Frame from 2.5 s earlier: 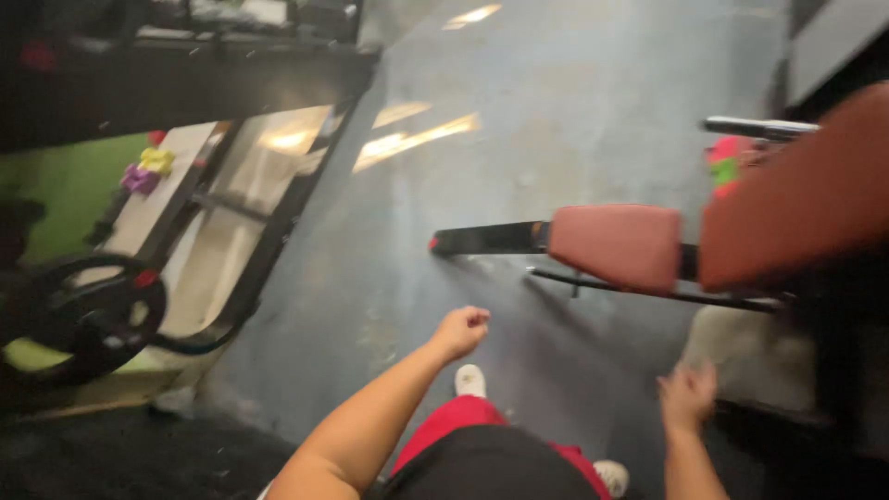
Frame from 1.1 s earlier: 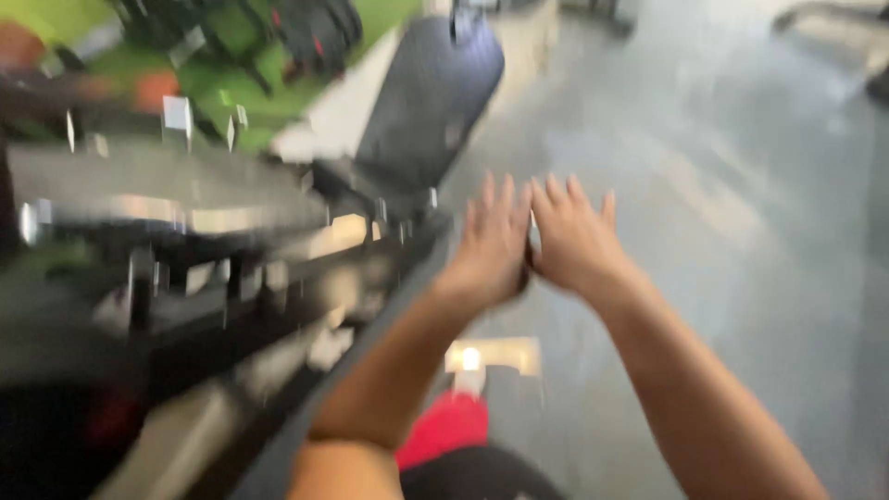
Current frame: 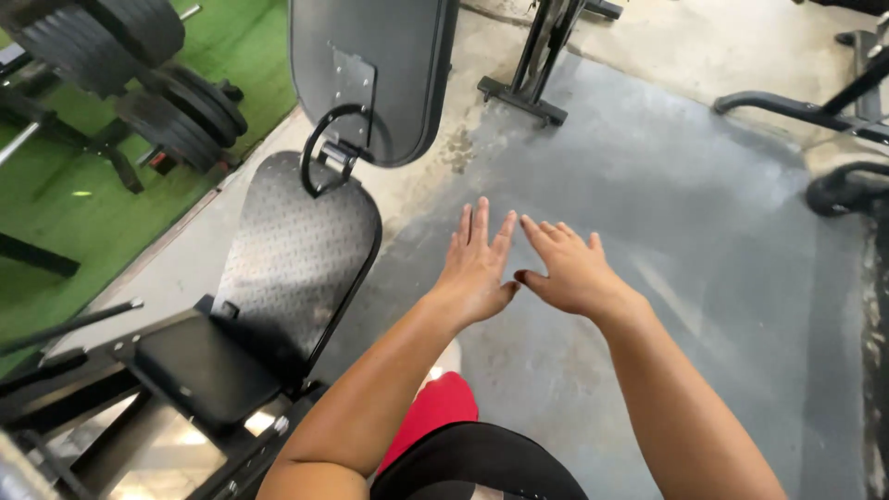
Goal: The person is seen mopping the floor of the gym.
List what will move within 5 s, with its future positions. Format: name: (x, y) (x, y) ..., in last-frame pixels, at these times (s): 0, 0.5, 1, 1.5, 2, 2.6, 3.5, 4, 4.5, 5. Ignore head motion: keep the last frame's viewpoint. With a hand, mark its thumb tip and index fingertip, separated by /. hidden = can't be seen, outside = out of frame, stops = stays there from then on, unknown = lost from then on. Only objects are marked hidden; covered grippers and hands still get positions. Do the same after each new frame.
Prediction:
string mop with light gray handle: hidden hidden (362, 41) (362, 41) (362, 41) (362, 41) outside outside outside outside
left hand: (517, 290)/(512, 213) (545, 102)/(543, 36) (563, 4)/outside outside outside outside outside outside outside outside
right hand: (522, 278)/(531, 216) (546, 87)/(551, 44) outside outside outside outside outside outside outside outside

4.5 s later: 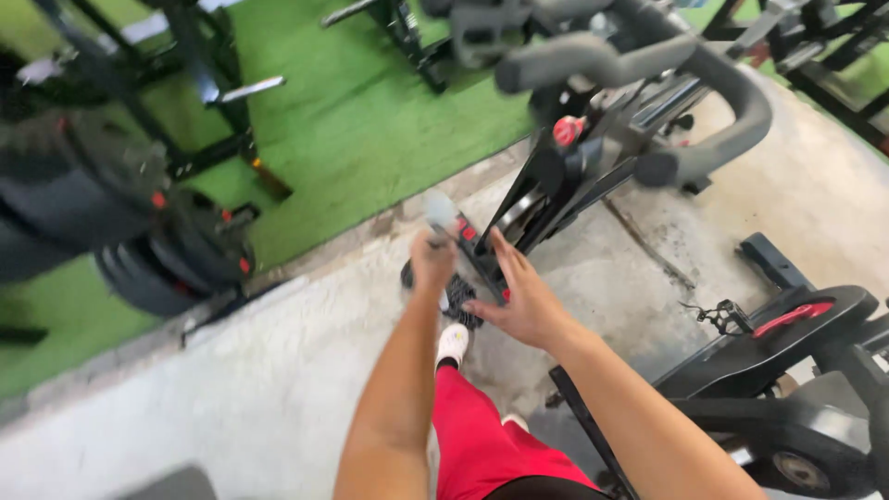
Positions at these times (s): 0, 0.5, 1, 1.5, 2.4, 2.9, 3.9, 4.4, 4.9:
string mop with light gray handle: (439, 264) (451, 389) outside outside outside hidden outside outside outside
left hand: (454, 230)/(450, 236) (473, 397)/(466, 401) outside outside outside outside outside outside outside
right hand: (470, 307)/(491, 239) outside outside outside unknown

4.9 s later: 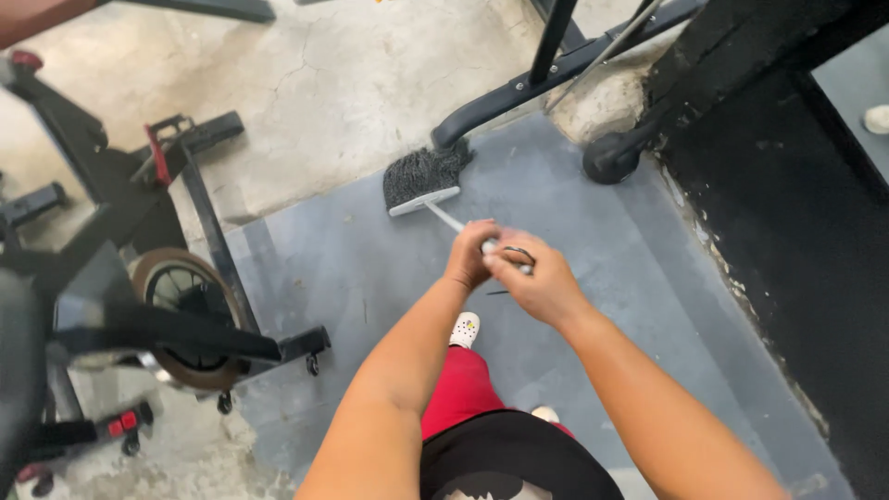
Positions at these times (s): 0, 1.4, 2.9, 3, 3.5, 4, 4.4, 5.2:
string mop with light gray handle: (447, 218) (566, 411) (507, 289) (536, 319) (678, 465) (693, 449) (641, 341) (602, 184)
left hand: (504, 255)/(503, 241) (601, 442)/(607, 441) (532, 312)/(535, 311) (557, 339)/(560, 337) (662, 450)/(664, 445) (690, 456)/(690, 454) (652, 373)/(650, 371) (610, 202)/(618, 207)
right hand: (494, 265)/(492, 257) outside (592, 408)/(587, 408) (635, 458)/(632, 459) outside outside outside (711, 236)/(708, 240)

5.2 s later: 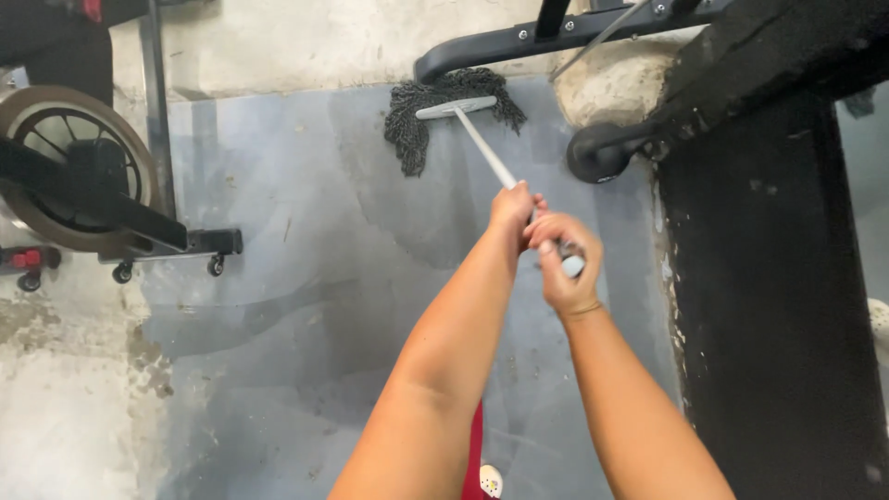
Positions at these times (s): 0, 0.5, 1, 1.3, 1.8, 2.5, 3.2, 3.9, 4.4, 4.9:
string mop with light gray handle: (486, 150) (499, 295) (537, 486) outside (570, 352) (566, 148) (601, 389) outside (591, 322) (570, 180)
left hand: (521, 184)/(531, 193) (523, 329)/(528, 329) (563, 452)/(570, 455) outside (598, 382)/(599, 385) (579, 201)/(580, 206) (609, 397)/(609, 393) outside (610, 361)/(609, 360) (581, 230)/(582, 234)
right hand: (542, 246)/(540, 250) (542, 483)/(537, 478) outside outside outside (621, 286)/(624, 284) outside outside outside (613, 329)/(615, 328)

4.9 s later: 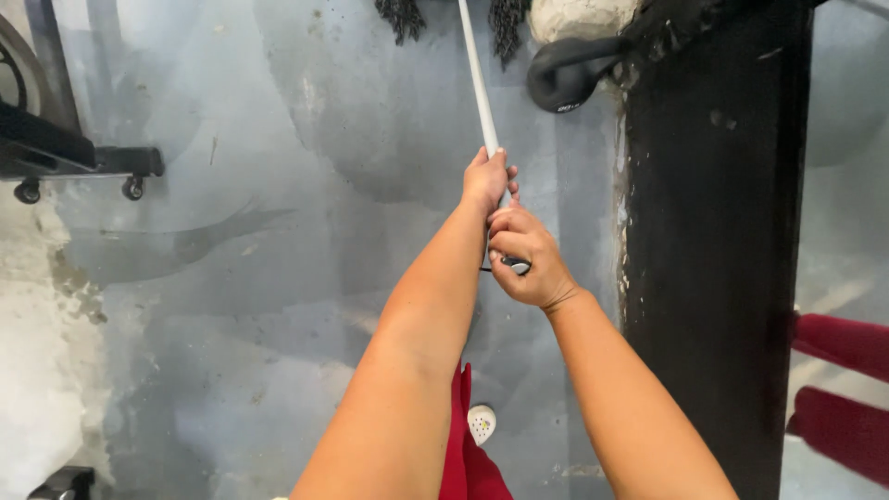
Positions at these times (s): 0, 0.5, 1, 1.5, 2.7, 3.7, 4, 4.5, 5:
string mop with light gray handle: (476, 76) (482, 114) (534, 310) (563, 469) (625, 316) outside (504, 488) (388, 406) (151, 306)
left hand: (503, 147)/(506, 152) (492, 217)/(494, 214) (534, 404)/(559, 375) outside (583, 367)/(593, 365) outside outside (423, 498)/(433, 488) (254, 372)/(260, 344)
right hand: (495, 256)/(496, 255) (492, 297)/(507, 268) outside/(590, 466) outside (615, 495)/(633, 478) outside outside outside (220, 478)/(238, 435)

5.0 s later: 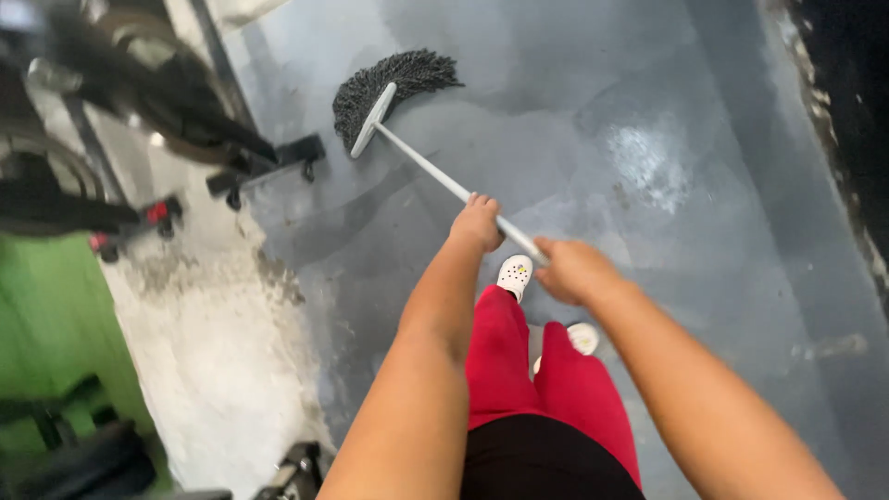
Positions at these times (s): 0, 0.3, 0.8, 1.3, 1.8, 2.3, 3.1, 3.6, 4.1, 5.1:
string mop with light gray handle: (424, 164) (421, 198) (477, 273) (410, 180) (257, 30) (275, 47) (399, 181) (310, 51) outside (240, 41)
left hand: (501, 236)/(499, 211) (508, 293)/(507, 270) (578, 364)/(578, 341) (494, 240)/(494, 224) (344, 104)/(324, 62) (379, 135)/(362, 101) (513, 283)/(520, 260) (405, 111)/(414, 95) (351, 45)/(358, 37) (385, 76)/(379, 65)
right hand: (541, 278)/(537, 247) (540, 366)/(544, 334) (627, 443)/(622, 406) (529, 293)/(530, 266) (324, 93)/(328, 85) (374, 131)/(381, 110) (505, 306)/(512, 275) (363, 102)/(366, 93) (316, 59)/(325, 43) (366, 64)/(363, 38)

